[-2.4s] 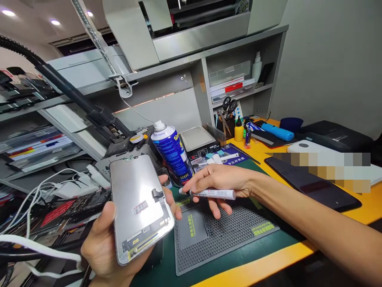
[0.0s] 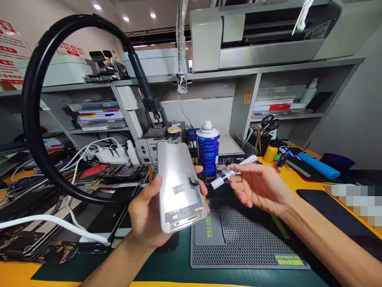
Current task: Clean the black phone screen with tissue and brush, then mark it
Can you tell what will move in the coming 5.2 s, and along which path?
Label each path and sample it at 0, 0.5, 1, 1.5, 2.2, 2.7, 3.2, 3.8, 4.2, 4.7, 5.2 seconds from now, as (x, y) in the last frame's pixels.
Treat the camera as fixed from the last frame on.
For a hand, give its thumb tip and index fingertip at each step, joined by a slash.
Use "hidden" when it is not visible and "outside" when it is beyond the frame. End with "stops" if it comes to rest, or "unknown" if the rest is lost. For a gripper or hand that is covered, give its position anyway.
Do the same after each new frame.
black phone screen with silver back: (180, 185) (180, 185) (182, 186) (182, 187) (183, 190) (185, 188) (183, 191) (177, 188) (172, 195) (183, 179) (184, 170)
white paint marker: (238, 169) (241, 166) (258, 167) (249, 172) (239, 171) (236, 162) (229, 164) (227, 163) (227, 164) (228, 163) hidden
white marker cap: (217, 183) (238, 191) (253, 193) (247, 197) (251, 195) hidden hidden hidden hidden hidden hidden
left hand: (159, 174)/(199, 167) (161, 173)/(200, 167) (162, 173)/(200, 167) (163, 172)/(199, 166) (164, 175)/(193, 165) (167, 178)/(206, 172) (165, 186)/(206, 174) (155, 179)/(201, 169) (163, 220)/(199, 168) (169, 179)/(192, 166) (156, 179)/(201, 170)
right hand: (235, 162)/(228, 171) (234, 160)/(233, 165) (260, 145)/(266, 174) (249, 153)/(255, 180) (237, 160)/(233, 177) (232, 159)/(232, 173) (227, 166)/(231, 181) (225, 167)/(232, 181) (225, 167)/(230, 181) (228, 166)/(229, 181) unknown

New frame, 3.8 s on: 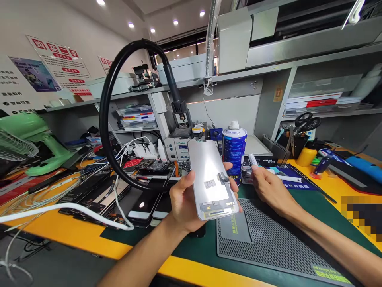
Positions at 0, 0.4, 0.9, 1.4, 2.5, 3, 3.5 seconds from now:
black phone screen with silver back: (210, 179) (210, 184) (216, 172) (216, 165) (222, 229) (249, 249) (269, 250)
white paint marker: (254, 163) (254, 164) (255, 163) hidden (295, 143) (329, 190) (375, 219)
left hand: (193, 170)/(231, 166) (206, 201)/(231, 164) (206, 171)/(223, 162) (192, 170)/(231, 167) (241, 241)/(222, 204) (284, 270)/(247, 212) (279, 256)/(244, 197)

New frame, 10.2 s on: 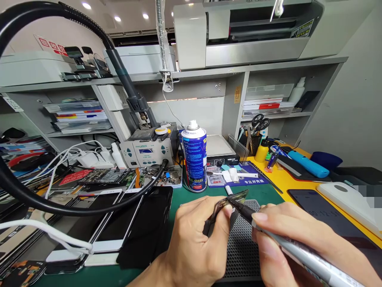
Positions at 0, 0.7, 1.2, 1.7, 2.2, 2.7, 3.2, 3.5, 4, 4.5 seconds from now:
black phone screen with silver back: (222, 208) (222, 208) (222, 208) (223, 208) (226, 211) (227, 212) (226, 244) (229, 247) (232, 244) (233, 244)
white paint marker: (289, 247) (290, 243) (290, 247) (291, 245) (304, 243) (315, 240) (317, 210) (312, 202) (318, 212) (319, 216)
left hand: (229, 214)/(232, 232) (228, 213)/(233, 231) (229, 213)/(234, 230) (230, 215)/(233, 233) (227, 215)/(230, 227) (227, 213)/(227, 229) (221, 203)/(211, 229) (229, 209)/(226, 233) (229, 215)/(214, 239) (233, 215)/(217, 237)
right hand: (265, 241)/(253, 227) (266, 238)/(252, 222) (262, 231)/(254, 224) (266, 234)/(258, 227) (270, 232)/(260, 214) (273, 224)/(266, 210) (295, 203)/(289, 198) (292, 185)/(281, 191) (290, 193)/(282, 206) (288, 199)/(283, 210)

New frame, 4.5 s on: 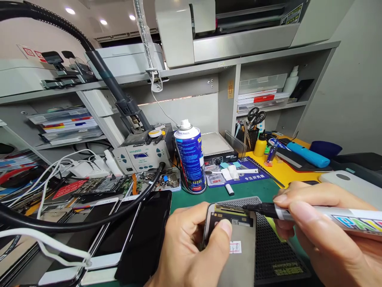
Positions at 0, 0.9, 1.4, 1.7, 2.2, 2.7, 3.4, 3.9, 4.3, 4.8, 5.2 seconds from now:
black phone screen with silver back: (235, 254) (239, 253) (243, 256) (244, 256) (244, 257) (274, 257) (268, 244) (266, 249) (233, 273) (239, 266) (240, 265)
white paint marker: (328, 217) (321, 239) (327, 223) (330, 213) (336, 196) (356, 177) (327, 178) (372, 179) (328, 207) (325, 218) (322, 228)
left hand: (233, 220)/(217, 246) (231, 227)/(233, 255) (239, 231)/(227, 256) (243, 237)/(231, 258) (237, 234)/(227, 262) (250, 269)/(268, 264) outside (248, 260)/(262, 256) (230, 228)/(219, 261) (234, 229)/(239, 259) (233, 232)/(231, 263)
right hand: (292, 199)/(287, 211) (286, 224)/(276, 223) unknown

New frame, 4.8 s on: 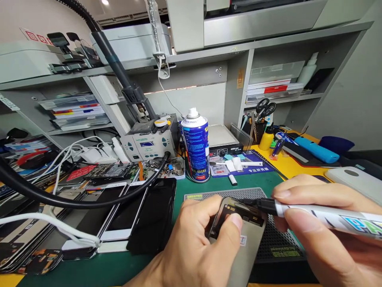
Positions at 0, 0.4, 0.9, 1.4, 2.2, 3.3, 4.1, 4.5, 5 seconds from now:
black phone screen with silver back: (242, 243) (243, 243) (242, 244) (239, 241) (239, 240) (241, 244) (245, 249) stops
white paint marker: (334, 203) (330, 212) (325, 223) (335, 224) (353, 226) (356, 233) (350, 228) (354, 229) (368, 167)
left hand: (239, 212)/(241, 238) (237, 215)/(234, 241) (238, 215)/(235, 243) (233, 211)/(224, 241) (233, 209)/(227, 240) (240, 214)/(224, 238) (250, 222)/(233, 245) (250, 220)/(241, 245) (234, 218)/(225, 248)

